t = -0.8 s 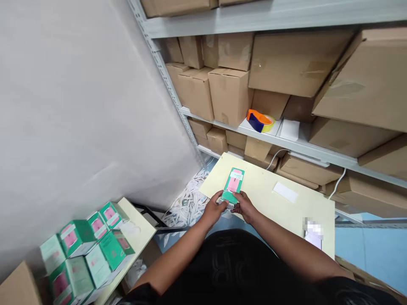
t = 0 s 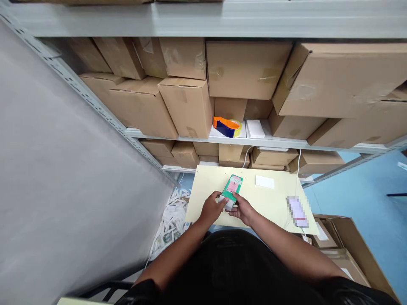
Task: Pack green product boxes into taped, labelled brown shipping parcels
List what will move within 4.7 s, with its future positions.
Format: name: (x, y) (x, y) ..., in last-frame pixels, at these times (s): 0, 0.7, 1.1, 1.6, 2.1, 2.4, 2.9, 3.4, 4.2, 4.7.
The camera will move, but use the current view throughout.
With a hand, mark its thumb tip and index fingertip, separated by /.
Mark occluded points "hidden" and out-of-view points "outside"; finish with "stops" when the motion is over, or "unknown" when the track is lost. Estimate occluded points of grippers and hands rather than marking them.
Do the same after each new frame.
green product box: (231, 191) (233, 193) (229, 190) (226, 190) (228, 191) (228, 192) (225, 190) (223, 188) (228, 187) (223, 193)
white bottle: hidden hidden hidden hidden hidden hidden hidden hidden (227, 190) (222, 181)
left hand: (228, 198)/(224, 196) (228, 198)/(240, 188) (225, 198)/(230, 190) (222, 196)/(228, 190) (223, 193)/(227, 187) (223, 198)/(226, 190) (221, 178)/(222, 174) (219, 187)/(221, 182) (228, 196)/(224, 189) (219, 180)/(219, 173)
right hand: (233, 192)/(229, 197) (235, 203)/(237, 196) (228, 199)/(229, 185) (226, 199)/(228, 186) (225, 200)/(228, 186) (225, 202)/(228, 186) (225, 200)/(227, 186) (225, 192)/(226, 185) (228, 197)/(228, 186) (226, 198)/(226, 186)

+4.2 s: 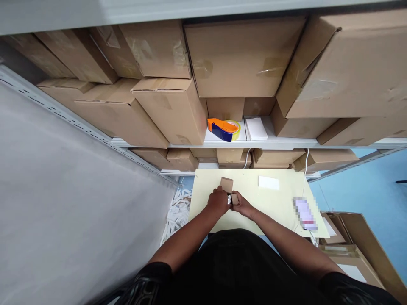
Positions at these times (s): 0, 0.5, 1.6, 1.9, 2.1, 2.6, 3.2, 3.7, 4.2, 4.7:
green product box: (230, 197) (225, 203) hidden hidden hidden hidden hidden (220, 223) (220, 223) (216, 230)
white bottle: (229, 199) (222, 196) (246, 204) (240, 207) (229, 213) (220, 217) (226, 218) (239, 239) (244, 215) (224, 203)
left hand: (231, 207)/(225, 198) (219, 194)/(218, 186) (247, 199)/(234, 182) (244, 209)/(234, 194) (238, 215)/(223, 196) (226, 225)/(213, 194) (229, 221)/(221, 198) (233, 234)/(246, 211) (216, 207)/(206, 198) (216, 202)/(216, 204)
right hand: (231, 208)/(229, 193) (229, 208)/(227, 193) (255, 220)/(245, 208) (242, 236)/(239, 214) (234, 238)/(231, 214) (213, 242)/(222, 220) (237, 232)/(234, 214) (248, 221)/(235, 195) (244, 207)/(248, 190) (223, 202)/(230, 185)

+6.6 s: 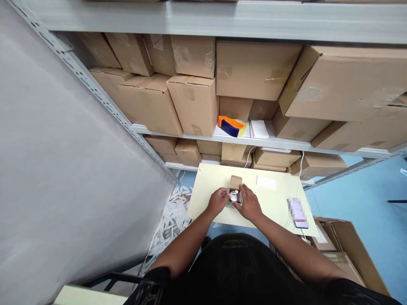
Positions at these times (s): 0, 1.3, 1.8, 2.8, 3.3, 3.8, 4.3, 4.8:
green product box: (234, 197) (234, 194) (234, 194) (233, 196) (215, 178) (206, 168) stops
orange and blue tape dispenser: (231, 126) (231, 126) (231, 126) (231, 126) (231, 126) (231, 126) (228, 125) (251, 186)
left hand: (229, 194)/(229, 193) (228, 200)/(231, 192) (229, 199)/(231, 193) (231, 207)/(228, 193) (215, 188)/(212, 177) (204, 177)/(203, 167) (192, 190)/(194, 189) (198, 191)/(200, 190)
right hand: (234, 201)/(239, 186) (238, 200)/(235, 195) (239, 200)/(235, 196) (239, 210)/(237, 199) (218, 189)/(218, 179) unknown

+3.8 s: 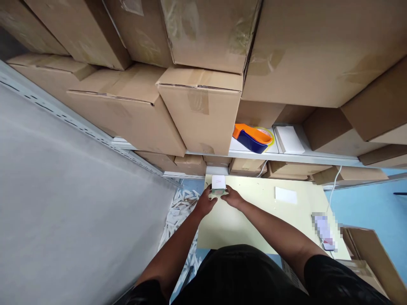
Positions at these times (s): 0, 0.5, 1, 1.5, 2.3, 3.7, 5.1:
orange and blue tape dispenser: (252, 138) (250, 137) (277, 210) (276, 218) stops
left hand: (217, 199)/(213, 185) (205, 220)/(206, 216) (213, 221)/(214, 217) (236, 254)/(236, 247) outside unknown

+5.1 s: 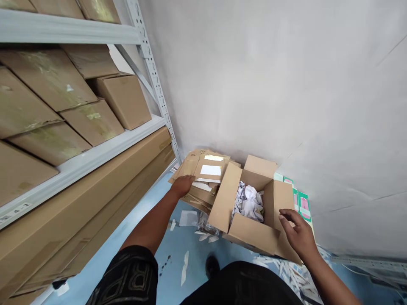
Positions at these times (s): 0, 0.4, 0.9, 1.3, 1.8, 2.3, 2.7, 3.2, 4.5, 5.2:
brown shipping carton with white labels: (188, 166) (201, 152) (279, 171) outside outside outside outside outside outside outside
left hand: (191, 183)/(195, 179) (180, 168)/(181, 164) (241, 185)/(242, 176) (350, 249)/(339, 236) outside outside outside outside outside outside
right hand: (281, 217)/(279, 213) (287, 224)/(284, 220) (314, 219)/(314, 202) outside outside outside unknown

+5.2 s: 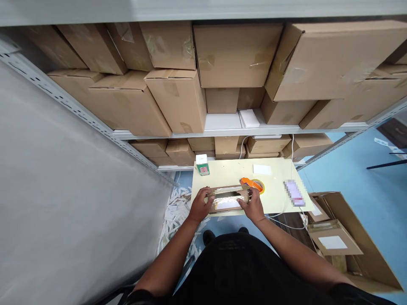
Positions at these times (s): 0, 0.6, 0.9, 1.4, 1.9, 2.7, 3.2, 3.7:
orange and blue tape dispenser: (253, 185) (252, 187) (252, 185) (237, 190) (225, 193) (237, 195) (234, 196) (234, 192)
left hand: (212, 197)/(213, 193) (213, 196)/(217, 192) (216, 199)/(221, 195) (216, 196)/(219, 197) (208, 188)/(212, 193) (196, 195)/(198, 199) (207, 195)/(206, 191) (227, 211)/(223, 186)
right hand: (239, 198)/(247, 188) (253, 193)/(254, 189) (253, 188)/(254, 190) (238, 184)/(246, 192) (225, 186)/(234, 192) (236, 189)/(246, 194) stops

